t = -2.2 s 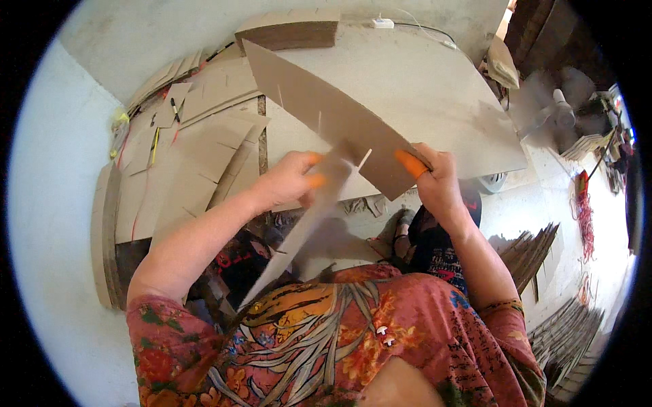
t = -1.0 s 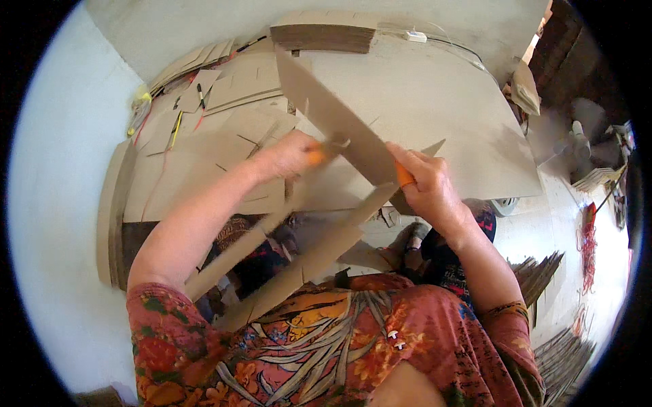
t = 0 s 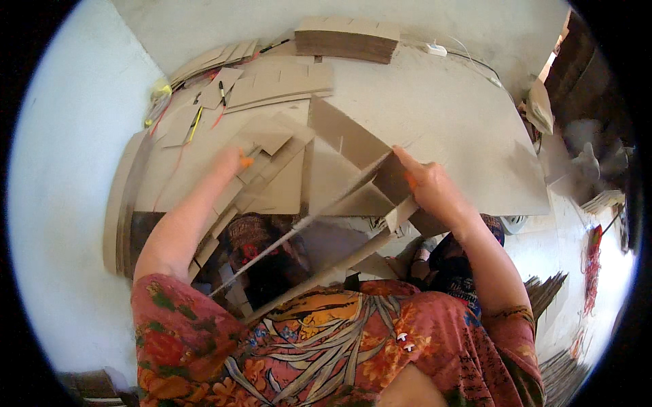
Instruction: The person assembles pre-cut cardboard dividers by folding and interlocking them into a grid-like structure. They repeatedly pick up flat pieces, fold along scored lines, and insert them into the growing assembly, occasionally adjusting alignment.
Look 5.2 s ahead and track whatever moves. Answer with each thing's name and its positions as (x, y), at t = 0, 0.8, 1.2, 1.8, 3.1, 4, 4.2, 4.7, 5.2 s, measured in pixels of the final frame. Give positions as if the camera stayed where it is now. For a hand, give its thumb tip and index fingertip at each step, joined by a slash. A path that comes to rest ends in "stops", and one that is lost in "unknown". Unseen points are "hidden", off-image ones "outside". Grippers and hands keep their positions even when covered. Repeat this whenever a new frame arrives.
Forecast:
short slotted cardboard strip: (369, 155) (405, 158) (455, 131) (445, 111) (451, 114) (478, 91) stops
long slotted cardboard strip: (344, 263) (355, 264) (379, 240) (423, 222) (402, 230) (390, 198) stops
long slotted cardboard strip: (308, 220) (353, 221) (380, 197) (417, 162) (404, 180) (412, 171) stops
long slotted cardboard strip: (226, 193) (291, 210) (361, 180) (390, 151) (382, 160) (387, 154) (387, 154) (374, 151) (361, 151)
short slotted cardboard strip: (280, 81) (280, 81) (280, 81) (291, 75) (333, 82) (400, 62) (481, 98) (502, 103) (487, 119)
left hand: (249, 160)/(237, 163) (358, 136)/(344, 141) (306, 119)/(300, 105) (307, 104)/(306, 88) (353, 114)/(354, 84) (378, 90)/(387, 81) (429, 150)/(448, 140) (348, 161)/(344, 154) (322, 151)/(321, 145)
right hand: (413, 178)/(397, 146) (435, 187)/(421, 156) (475, 150)/(466, 124) (483, 153)/(472, 125) (482, 151)/(472, 122) (483, 119)/(472, 115) (489, 136)/(477, 125) (528, 180)/(527, 171) (512, 180)/(509, 174)

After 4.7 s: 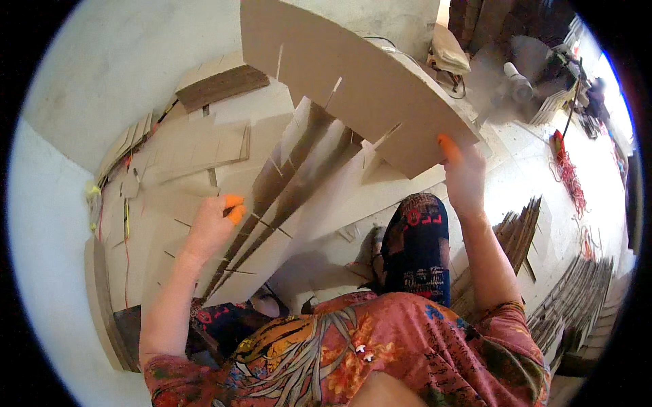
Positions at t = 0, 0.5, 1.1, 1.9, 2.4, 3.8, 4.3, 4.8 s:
short slotted cardboard strip: (313, 92) (313, 92) (313, 92) (313, 92) (313, 92) (361, 120) (356, 103) (349, 95)
long slotted cardboard strip: (301, 219) (301, 219) (301, 219) (301, 219) (317, 232) (350, 236) (347, 213) (339, 208)
long slotted cardboard strip: (290, 198) (290, 198) (290, 198) (315, 174) (317, 169) (297, 221) (296, 192) (289, 194)
long slotted cardboard strip: (260, 193) (250, 198) (249, 203) (286, 174) (286, 174) (258, 215) (251, 180) (244, 174)
short slotted cardboard strip: (351, 86) (337, 116) (343, 123) (344, 139) (341, 141) (339, 150) (341, 126) (336, 118)
left hand: (244, 211)/(241, 203) (222, 209)/(221, 202) (221, 210)/(219, 203) (303, 201)/(299, 174) (349, 196)/(344, 178) (280, 149)/(269, 162) (248, 160)/(228, 150) (229, 177)/(226, 171)
right hand: (440, 144)/(435, 135) (421, 153)/(416, 147) (422, 163)/(418, 161) (411, 171)/(408, 165) (408, 191)/(409, 175) (415, 179)/(388, 152) (403, 152)/(385, 128) (390, 133)/(384, 110)

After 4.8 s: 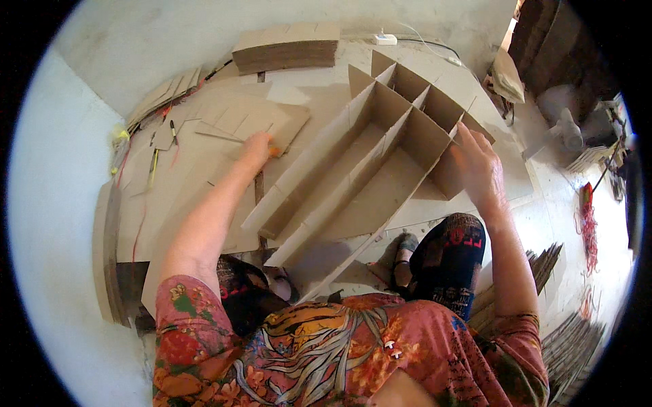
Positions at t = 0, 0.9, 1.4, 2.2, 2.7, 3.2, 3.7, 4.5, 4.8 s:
short slotted cardboard strip: (433, 102) (440, 104) (445, 106) (445, 106) (443, 101) (447, 92) (454, 94) stops
long slotted cardboard strip: (397, 212) (406, 227) (406, 227) (406, 227) (418, 212) (423, 189) (406, 216) stops
long slotted cardboard strip: (351, 185) (355, 200) (355, 200) (355, 200) (361, 190) (373, 159) (364, 165) (338, 182) (343, 176)
long slotted cardboard strip: (316, 155) (297, 245) (297, 245) (316, 174) (311, 164) (319, 138) (305, 167) stops
short slotted cardboard strip: (413, 120) hidden hidden (422, 125) (423, 118) (427, 108) (436, 136) stops
short slotted cardboard strip: (253, 122) (414, 103) (409, 129) (398, 148) (399, 143) (409, 132) stops
short slotted cardboard strip: hidden (253, 121) (253, 121) (253, 121) (253, 121) (250, 123) (246, 101) (393, 119) (404, 115)
left hand: (275, 150)/(272, 143) (368, 176)/(375, 138) (323, 78)/(320, 69) (320, 141)/(332, 117) (292, 126)/(284, 121) (284, 151)/(277, 146) (246, 122)/(244, 116) (275, 224)/(277, 216) (283, 223)/(284, 217)
right hand: (460, 150)/(460, 126) (471, 148)/(464, 134) (463, 196)/(461, 186) (462, 204)/(450, 165) (462, 187)/(446, 155) (459, 172)/(450, 142) (406, 160)/(410, 130) (475, 195)/(473, 184) (485, 198)/(482, 190)

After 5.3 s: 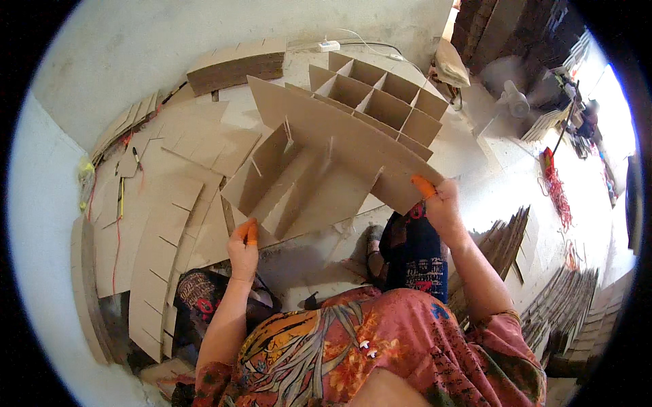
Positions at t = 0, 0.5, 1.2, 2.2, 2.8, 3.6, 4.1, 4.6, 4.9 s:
long slotted cardboard strip: (367, 195) (367, 195) (367, 195) (387, 157) (369, 161) stops
long slotted cardboard strip: (306, 183) (295, 175) (306, 177) (339, 140) (302, 179) stops
long slotted cardboard strip: (265, 163) (265, 163) (265, 163) (280, 134) (269, 148) (258, 164) stops
short slotted cardboard strip: (367, 119) (367, 119) (367, 119) (382, 93) stops
short slotted cardboard strip: (354, 122) (354, 122) (354, 122) (370, 113) (363, 116) stops
short slotted cardboard strip: (209, 142) (209, 142) (209, 142) (210, 142) (243, 123) (315, 125) (317, 154) stops
left hand: (254, 228)/(254, 223) (254, 227)/(253, 222) (269, 231)/(266, 235) (237, 171)/(228, 171) (256, 185)/(251, 156) (234, 197)/(234, 182) (249, 196)/(245, 182) (284, 204)/(280, 196) (280, 201)/(277, 194)
right hand: (415, 184)/(413, 179) (404, 188)/(403, 180) (411, 186)/(402, 159) (406, 171)/(401, 148) (344, 182)/(340, 154) (410, 193)/(405, 186) (389, 199)/(386, 195) (392, 192)/(391, 184) (388, 202)/(390, 191)

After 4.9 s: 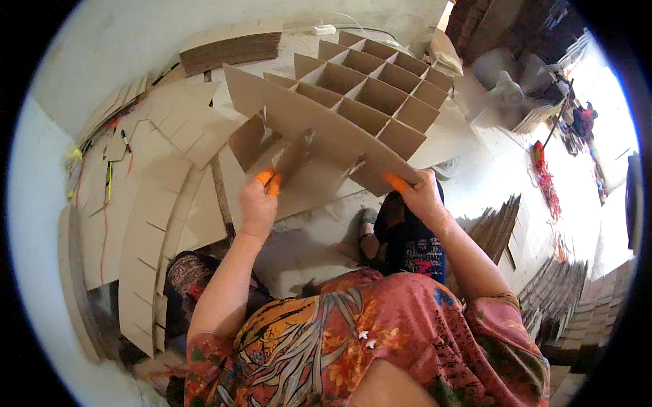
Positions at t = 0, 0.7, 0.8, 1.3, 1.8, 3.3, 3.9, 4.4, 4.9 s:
short slotted cardboard strip: (403, 61) (403, 61) (403, 61) (381, 55) (394, 58) hidden hidden hidden hidden
long slotted cardboard strip: (301, 151) (343, 115) (343, 115) hidden hidden hidden hidden hidden hidden
long slotted cardboard strip: (253, 137) (270, 136) (272, 128) hidden hidden hidden hidden hidden hidden
short slotted cardboard strip: (318, 127) (319, 147) (316, 145) hidden hidden hidden hidden hidden hidden
short slotted cardboard strip: (194, 124) (194, 124) (194, 124) (194, 124) (194, 124) (178, 113) (284, 158) (300, 171) (255, 135)
long slotted cardboard strip: (148, 239) (148, 239) (148, 239) (148, 239) (148, 239) (148, 239) (148, 239) (145, 256) (222, 289)
left hand: (277, 178)/(272, 170) (254, 158)/(250, 154) (254, 157)/(246, 151) (348, 198)/(338, 169) (357, 237)/(360, 212) (190, 133)/(183, 135) (286, 222)/(281, 203) (168, 209)/(160, 212) (269, 191)/(259, 187)
right hand: (389, 178)/(390, 167) (348, 153)/(326, 127) (346, 155)/(329, 129) (361, 153)/(383, 135) (417, 176)/(414, 151) (425, 198)/(426, 183) (337, 180)/(329, 172) (366, 204)/(361, 199) (343, 177)/(339, 172)

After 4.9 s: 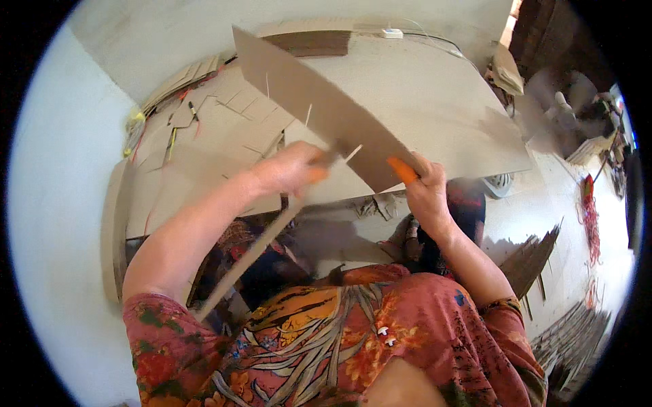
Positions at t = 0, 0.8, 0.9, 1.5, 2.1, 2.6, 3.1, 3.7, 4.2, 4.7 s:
short slotted cardboard strip: (321, 110) (339, 138) (348, 137) (352, 126) (375, 144) (352, 113) (354, 106) (396, 112) (428, 95) (434, 89)
long slotted cardboard strip: (267, 236) (313, 246) (310, 254) (351, 240) (357, 245) (352, 237) (358, 230) (360, 221) (372, 198) (363, 190)
long slotted cardboard strip: (209, 173) (202, 197) (210, 195) (286, 233) (317, 222) (311, 216) (324, 210) (333, 199) (364, 173) (356, 171)
long slotted cardboard strip: hidden hidden hidden (197, 173) (205, 193) (266, 216) (269, 218) (313, 174) (349, 157) (341, 163)
short slotted cardboard strip: (250, 102) (250, 102) (250, 102) (250, 102) (250, 102) (250, 102) (250, 102) (250, 102) (264, 103) (343, 80)
left hand: (325, 169)/(317, 165) (236, 167)/(228, 166) (233, 160)/(225, 161) (329, 156)/(329, 154) (254, 164)/(249, 158) (290, 135)/(288, 136) (300, 136)/(297, 136) (326, 94)/(328, 99) (279, 132)/(270, 127) (330, 116)/(332, 101)
right hand: (395, 165)/(392, 160) (377, 157)/(375, 147) (387, 157)/(380, 148) (399, 163)/(384, 139) (413, 169)/(396, 142) (413, 165)/(400, 137) (423, 172)/(409, 138) (438, 132)/(422, 110) (449, 100)/(440, 86) (378, 88)/(367, 88)

